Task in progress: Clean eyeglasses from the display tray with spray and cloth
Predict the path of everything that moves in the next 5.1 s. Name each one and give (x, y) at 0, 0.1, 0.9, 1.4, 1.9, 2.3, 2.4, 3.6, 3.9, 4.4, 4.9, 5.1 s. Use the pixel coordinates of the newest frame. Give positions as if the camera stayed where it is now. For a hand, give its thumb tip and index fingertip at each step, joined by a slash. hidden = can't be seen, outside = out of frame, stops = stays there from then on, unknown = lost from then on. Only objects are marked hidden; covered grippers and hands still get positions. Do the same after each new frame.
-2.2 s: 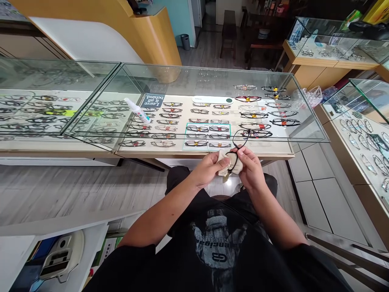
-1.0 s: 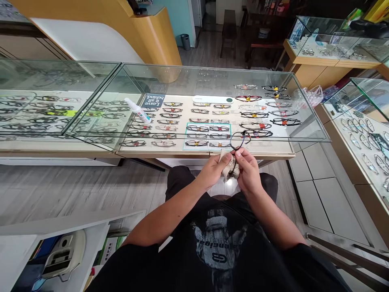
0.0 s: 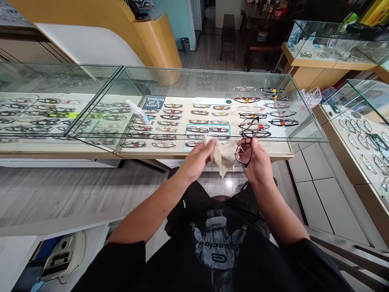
round dark-framed eyeglasses: (247, 140) (249, 139) (245, 144) (240, 155) (242, 159) (256, 155) (258, 154) (291, 133) (292, 130) (290, 130) stops
beige cleaning cloth: (224, 155) (214, 142) (177, 115) stops
left hand: (215, 139)/(219, 147) (205, 127)/(209, 132) (171, 108)/(171, 109) (231, 141)/(233, 126) (242, 153)/(246, 154) (236, 157)/(236, 159) (235, 158)/(237, 159) (250, 135)/(250, 135) (256, 130)/(254, 131) (257, 132)/(255, 132) (256, 131)/(254, 134) (255, 131)/(254, 135)
right hand: (252, 139)/(247, 143) (256, 137)/(249, 142) (251, 144)/(249, 149) (245, 155)/(243, 159) (246, 160)/(242, 160) (260, 156)/(258, 156) (260, 156)/(258, 156) (298, 127)/(298, 133) (296, 125)/(297, 132) (291, 127)/(292, 134) (289, 129)/(290, 136) (289, 129)/(290, 137)

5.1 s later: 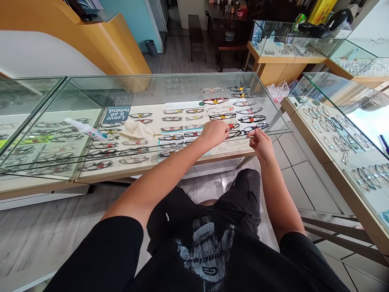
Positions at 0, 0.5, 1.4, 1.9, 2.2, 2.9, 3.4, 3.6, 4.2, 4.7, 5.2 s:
black rectangular eyeglasses: (229, 134) (216, 138) (184, 161) (187, 161) (190, 163) (174, 157) (186, 159) (197, 159) (202, 163) (209, 164) (210, 165)
left hand: (226, 133)/(226, 136) (215, 137)/(214, 140) (183, 165)/(184, 165) (186, 164)/(187, 165) (191, 165)/(190, 167) (173, 159)/(174, 161) (187, 162)/(187, 163) (198, 166)/(197, 165) (183, 164)/(187, 160) (97, 128)/(71, 123) (105, 129)/(97, 128)
right hand: (254, 127)/(257, 134) (231, 141)/(229, 140) (207, 155)/(209, 158) (202, 162)/(204, 159) (191, 162)/(194, 154) (207, 162)/(213, 148) (208, 166)/(210, 156) (197, 173)/(196, 163) (199, 172)/(196, 166) (207, 170)/(202, 165) (207, 170)/(201, 167)

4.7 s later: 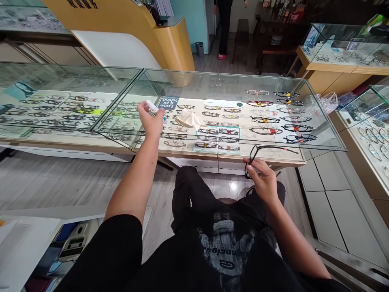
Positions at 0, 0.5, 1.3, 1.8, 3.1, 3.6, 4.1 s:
black rectangular eyeglasses: (250, 161) (251, 163) (246, 170) (240, 172) (251, 160) (249, 156) (247, 156)
white spray bottle: (155, 110) (158, 112) (211, 154) (226, 161) (159, 101) (163, 105) (163, 106)
left hand: (162, 110)/(147, 103) (166, 112)/(161, 111) (204, 140)/(214, 165) (237, 160)/(222, 167) (170, 106)/(165, 104) (169, 110)/(164, 105) (167, 112)/(159, 102)
right hand: (247, 167)/(243, 160) (249, 167)/(243, 162) (244, 172)/(237, 173) (240, 174)/(232, 177) (253, 162)/(243, 162) (251, 158)/(240, 158) (250, 158)/(240, 157)

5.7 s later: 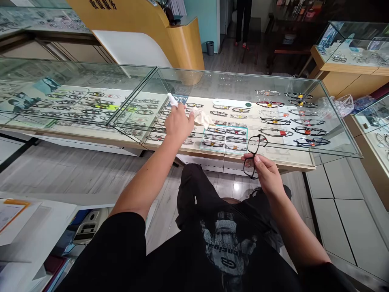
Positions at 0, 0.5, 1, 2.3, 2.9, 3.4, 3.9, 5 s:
beige cleaning cloth: (201, 118) (201, 118) (199, 121) (197, 120) (196, 123) (191, 136) (188, 140) (238, 154)
black rectangular eyeglasses: (252, 156) (253, 159) (251, 159) (252, 161) (253, 161) (250, 161) (249, 161) (259, 162)
left hand: (191, 114)/(184, 109) (191, 123)/(183, 124) (193, 122)/(187, 114) (185, 116)/(172, 112) (188, 132)/(184, 125) (184, 150)/(185, 144) (185, 144)/(184, 140) (237, 138)/(236, 143)
right hand: (255, 158)/(246, 157) (256, 160)/(245, 160) (254, 160)/(244, 161) (255, 162)/(245, 162) (255, 162)/(245, 163) (252, 163)/(243, 162) (251, 162)/(241, 163) (261, 164)/(250, 165)

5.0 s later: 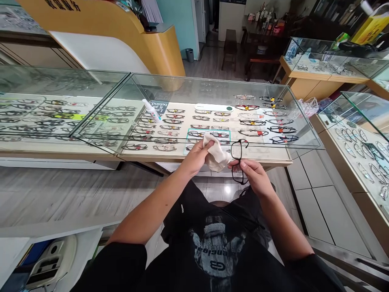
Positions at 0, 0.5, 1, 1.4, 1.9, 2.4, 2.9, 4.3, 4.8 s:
beige cleaning cloth: (216, 155) (222, 160) (221, 161) (227, 159) (226, 158) (231, 156) (229, 156) (230, 157) (226, 156)
black rectangular eyeglasses: (238, 161) (232, 166) (229, 168) stops
left hand: (216, 140)/(217, 146) (228, 156)/(218, 152) (226, 160)/(216, 152) (222, 151)/(224, 155) (223, 151)/(221, 165) (227, 156)/(220, 166) (221, 152)/(222, 158) (226, 162)/(226, 161) (224, 153)/(224, 155)
right hand: (240, 163)/(231, 165) (232, 168)/(223, 171) (229, 172)/(221, 177) (225, 173)/(220, 181) (226, 170)/(218, 176) (227, 170)/(219, 176) (228, 168)/(220, 174) (229, 168)/(222, 176) (227, 170)/(220, 179)

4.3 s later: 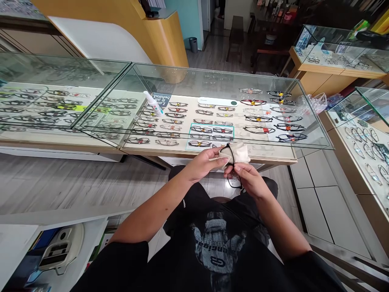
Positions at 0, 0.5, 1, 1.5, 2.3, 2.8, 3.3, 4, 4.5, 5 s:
left hand: (232, 160)/(231, 159) (229, 151)/(228, 153) (229, 148)/(226, 158) (234, 162)/(227, 163) (230, 160)/(226, 158) (229, 150)/(225, 157) (234, 163)/(229, 158) (232, 159)/(229, 155) (230, 151)/(225, 158) (231, 151)/(225, 155)

